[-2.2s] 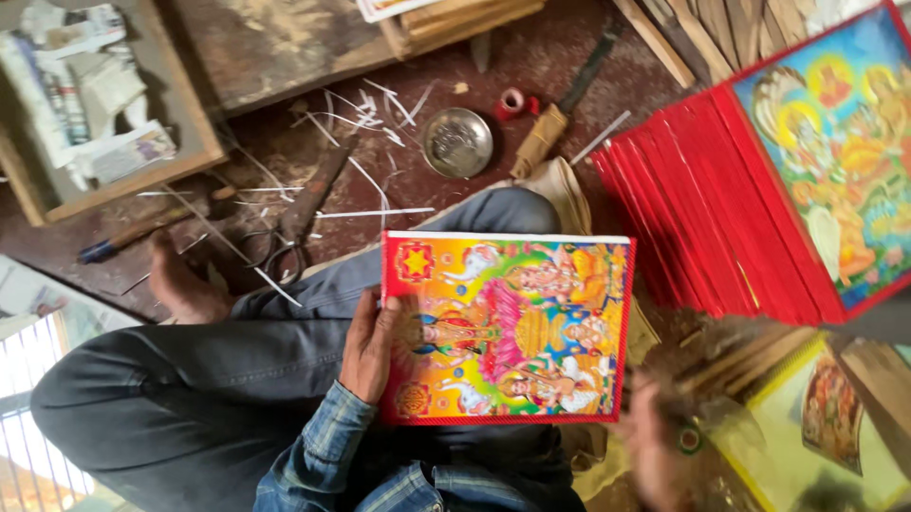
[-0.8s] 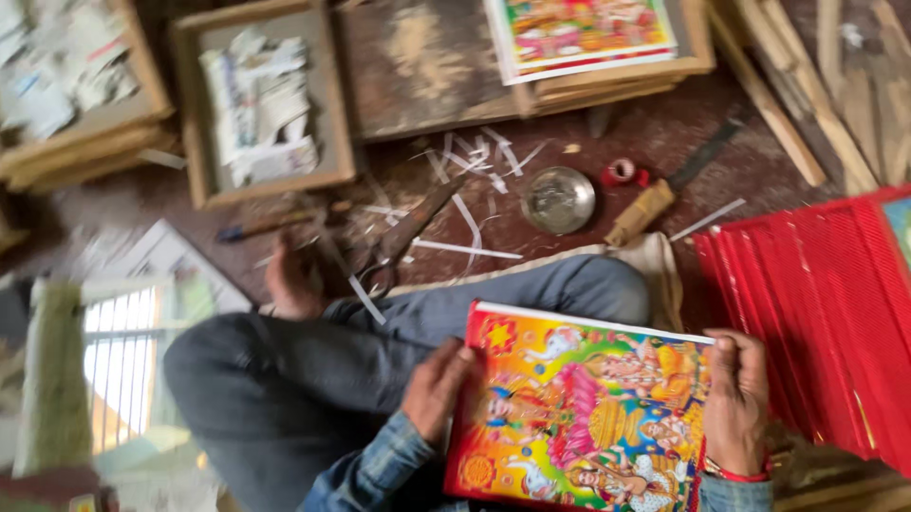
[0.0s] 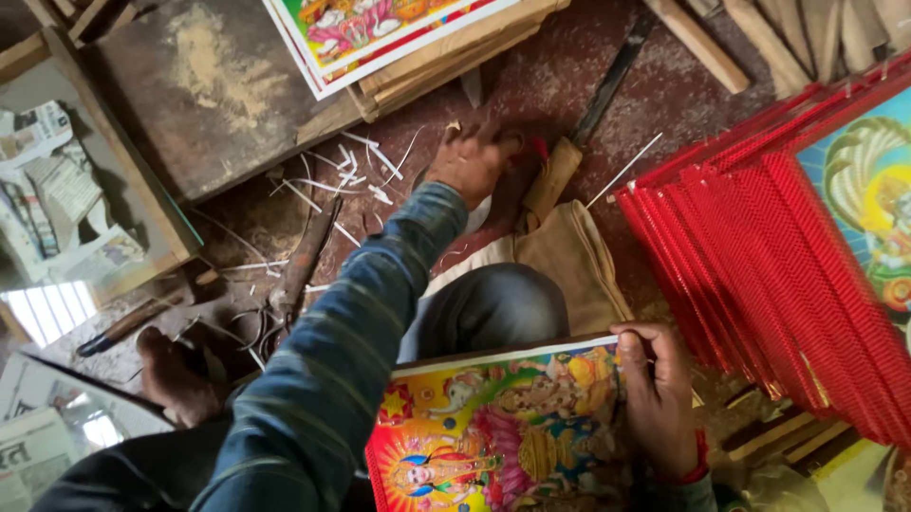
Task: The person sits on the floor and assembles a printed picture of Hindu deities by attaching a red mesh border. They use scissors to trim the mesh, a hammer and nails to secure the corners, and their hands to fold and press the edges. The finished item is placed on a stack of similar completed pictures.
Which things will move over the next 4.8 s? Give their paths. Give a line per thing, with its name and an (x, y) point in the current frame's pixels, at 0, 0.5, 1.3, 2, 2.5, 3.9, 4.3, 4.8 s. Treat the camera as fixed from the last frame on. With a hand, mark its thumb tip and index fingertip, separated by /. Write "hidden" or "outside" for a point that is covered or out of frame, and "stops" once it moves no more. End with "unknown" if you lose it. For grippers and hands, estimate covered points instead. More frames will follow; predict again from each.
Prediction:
deity picture with pink lotus and red border: (512, 444) (519, 430) (496, 487) (496, 487) (496, 487) (488, 464) (489, 450) (501, 459)
roll of red mesh tape: (524, 148) (342, 340) outside outside (273, 472) (295, 408) (290, 416) (287, 436)
left hand: (498, 163)/(512, 143) (326, 346)/(352, 336) outside/(380, 509) outside/(407, 509) (329, 446)/(332, 417) (332, 396)/(316, 381) (328, 402)/(312, 390) (330, 423)/(327, 398)
right hand: (626, 338)/(619, 332) (637, 341)/(623, 334) (415, 478)/(432, 385) (476, 471)/(491, 384) (660, 365)/(762, 322) (628, 340)/(735, 277) (678, 352)/(736, 305) (635, 344)/(643, 326)

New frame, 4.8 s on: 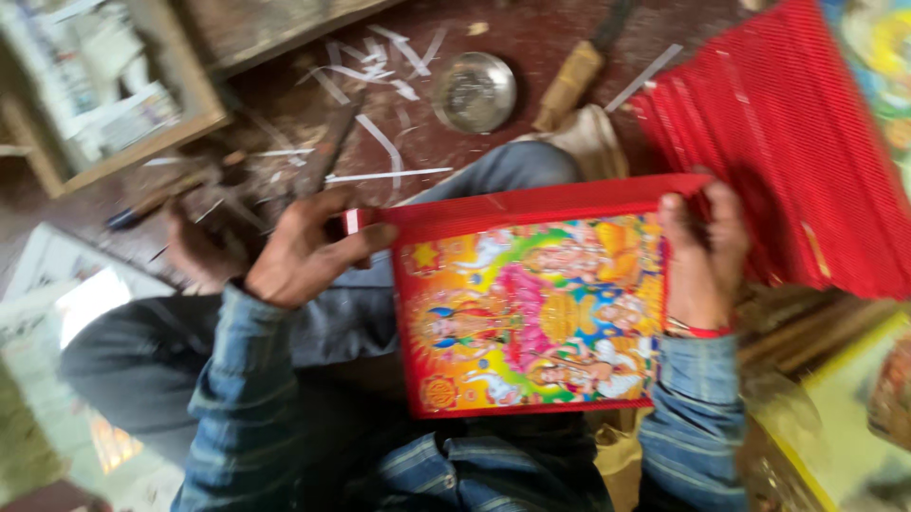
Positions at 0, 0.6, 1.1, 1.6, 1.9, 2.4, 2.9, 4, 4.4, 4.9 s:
deity picture with pink lotus and red border: (532, 307) (540, 305) (540, 305) (537, 305) (534, 301) (526, 292) (512, 269) (507, 275) (506, 265) (485, 281)
roll of red mesh tape: (357, 220) (353, 219) (351, 219) (350, 221) (348, 234) (338, 243) (323, 267) (328, 268) stops
left hand: (388, 235)/(381, 226) (387, 227)/(351, 226) (390, 228)/(364, 215) (389, 233)/(369, 228) (375, 249)/(348, 246) (369, 253)/(339, 259) (360, 270)/(324, 284) (364, 272)/(327, 281) (365, 282)/(356, 265) (362, 280)/(332, 280)
right hand: (667, 198)/(675, 187) (673, 197)/(709, 162) (673, 199)/(713, 168) (670, 200)/(720, 161) (659, 181)/(711, 134) (643, 154)/(692, 100) (620, 104)/(675, 53) (397, 139)/(357, 81) (253, 209)/(261, 131) (536, 30)/outside

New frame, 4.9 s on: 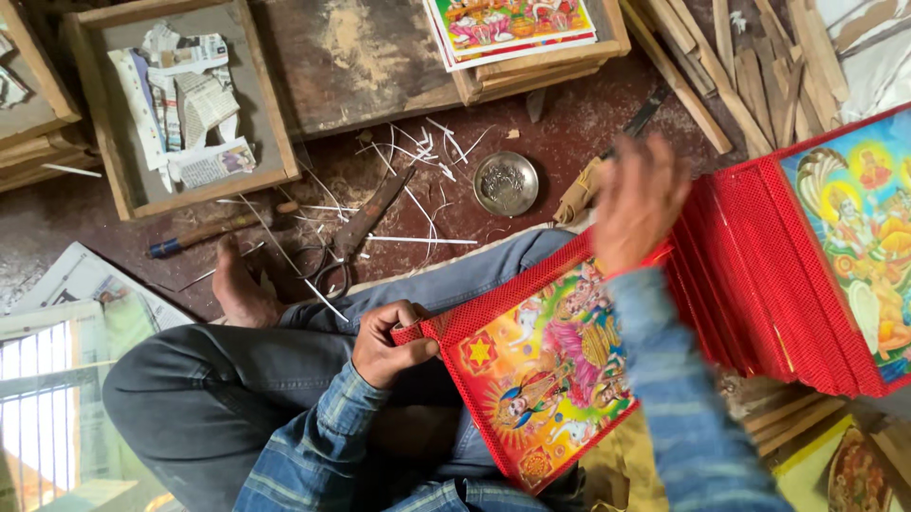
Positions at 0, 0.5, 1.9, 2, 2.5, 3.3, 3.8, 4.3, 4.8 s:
deity picture with pink lotus and red border: (548, 356) (561, 348) (566, 394) (564, 389) (562, 382) (562, 377) (567, 376) (564, 384) (568, 385)
roll of red mesh tape: (406, 334) (409, 336) (428, 280) (426, 279) (391, 291) (388, 292) (387, 294) (385, 299) (383, 301)
large rusty scissors: (356, 230) (356, 230) (356, 230) (356, 230) (356, 230) (366, 232) (297, 219) (315, 417) (384, 360)
left hand: (437, 343)/(408, 341) (435, 344)/(413, 338) (435, 291)/(431, 281) (431, 293)/(430, 275) (411, 300)/(383, 263) (336, 264)/(327, 247) (282, 287)/(270, 268) (270, 501)/(270, 433) (339, 423)/(347, 381)
right hand: (608, 166)/(622, 138) (409, 275)/(414, 225) (470, 299)/(443, 250) (459, 305)/(429, 257) (445, 305)/(415, 261) (400, 293)/(356, 238) (402, 298)/(356, 229) (399, 302)/(348, 232) (399, 305)/(350, 236)

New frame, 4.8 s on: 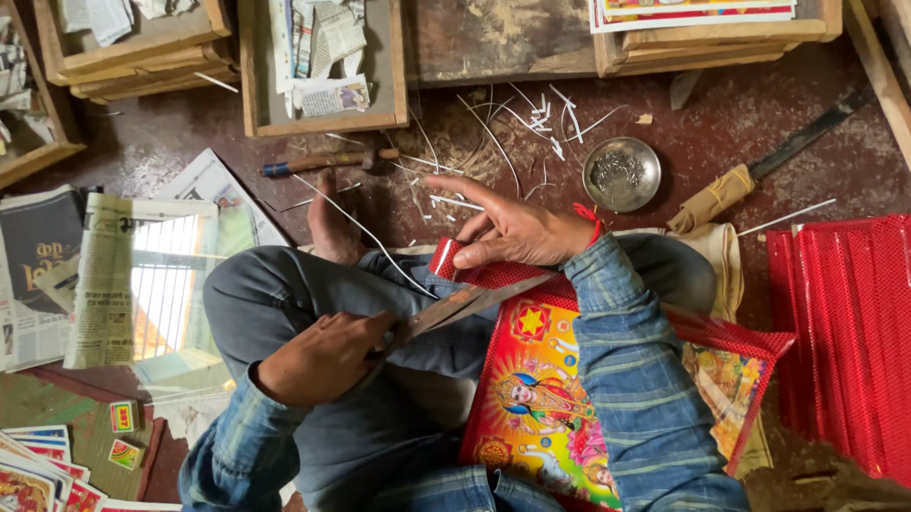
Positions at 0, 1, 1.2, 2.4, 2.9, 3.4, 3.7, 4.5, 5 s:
deity picture with pink lotus and red border: (618, 401) (608, 391) (608, 391) (591, 401) (589, 394) (581, 395) (584, 392) (583, 442) (581, 468)
roll of red mesh tape: (447, 259) (645, 101) (712, 118) (699, 139) stops
large rusty scissors: (434, 316) (438, 195) (448, 184) stops
left hand: (378, 360)/(395, 325) (399, 229)/(391, 205) (418, 209)/(408, 188) (500, 271)/(504, 279) (489, 257)/(498, 277) (524, 260)/(525, 271) (534, 259)/(527, 268) (482, 343)/(477, 339) (446, 384)/(439, 358)
right hand: (460, 267)/(431, 184) (644, 110)/(664, 74) (694, 125)/(718, 107) (725, 378)/(730, 363) (716, 371)/(717, 354) (750, 337)/(721, 336) (725, 328)/(710, 325) (702, 424)/(721, 436) (699, 473)/(717, 424)

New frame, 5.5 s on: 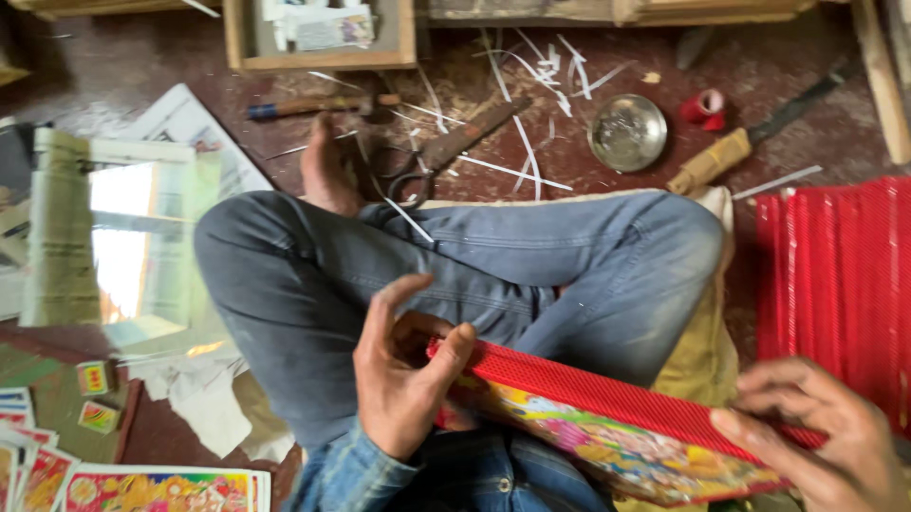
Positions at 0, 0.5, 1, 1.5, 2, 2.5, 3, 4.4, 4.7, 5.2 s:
deity picture with pink lotus and red border: (605, 424) (615, 435) (607, 450) (631, 455) (621, 443) (625, 440) (587, 425) (598, 419) (624, 400) (618, 408)
left hand: (467, 331)/(429, 274) (443, 337)/(447, 323) (506, 406)/(498, 352) (550, 434)/(585, 389) (545, 420)/(509, 362) (613, 499)/(650, 393) (648, 476)/(637, 429) (723, 505)/(793, 482) (691, 483)/(778, 428) (716, 498)/(801, 431)
right hand: (732, 431)/(735, 400) (757, 450)/(782, 421) (743, 480)/(754, 444) (738, 470)/(737, 445) (716, 450)/(718, 419) (710, 461)/(711, 424) (716, 452)/(705, 414) outside/(712, 455) outside/(733, 429) (747, 489)/(718, 470)

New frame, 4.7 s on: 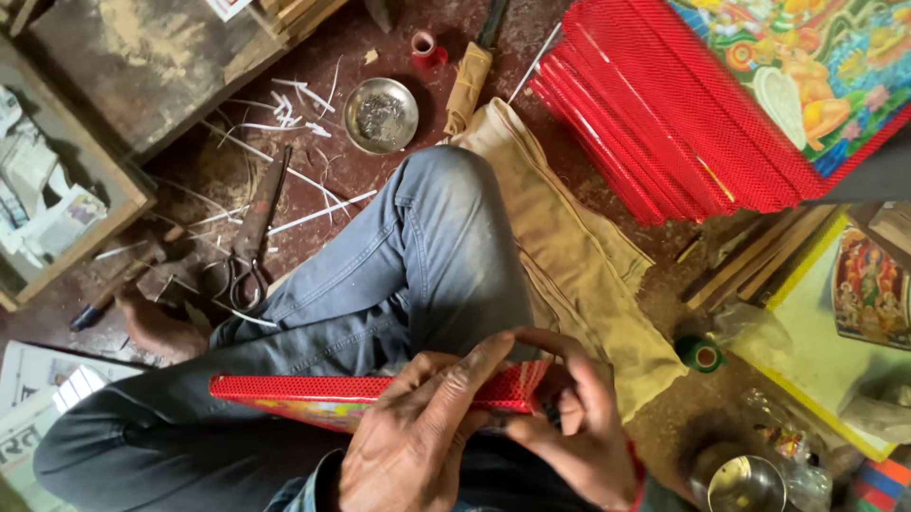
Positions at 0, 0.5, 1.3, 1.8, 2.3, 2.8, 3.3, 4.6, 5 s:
deity picture with pink lotus and red border: (373, 398) (376, 407) (372, 406) (374, 409) (374, 408) (365, 416) (362, 411) (373, 418) (404, 418)
left hand: (476, 422)/(492, 336) (486, 426)/(487, 335) (483, 430)/(486, 335) (488, 437)/(497, 354) (483, 439)/(494, 357) (491, 449)/(502, 390) (481, 443)/(486, 371) (482, 465)/(486, 409) (388, 407)/(393, 368)
right hand: (522, 428)/(529, 336) (558, 382)/(542, 377) (553, 387)/(542, 386) (556, 405)/(561, 412) (550, 413)/(539, 372) (538, 430)/(525, 354) (511, 424)/(517, 389) (525, 435)/(505, 364) (526, 368)/(504, 334)

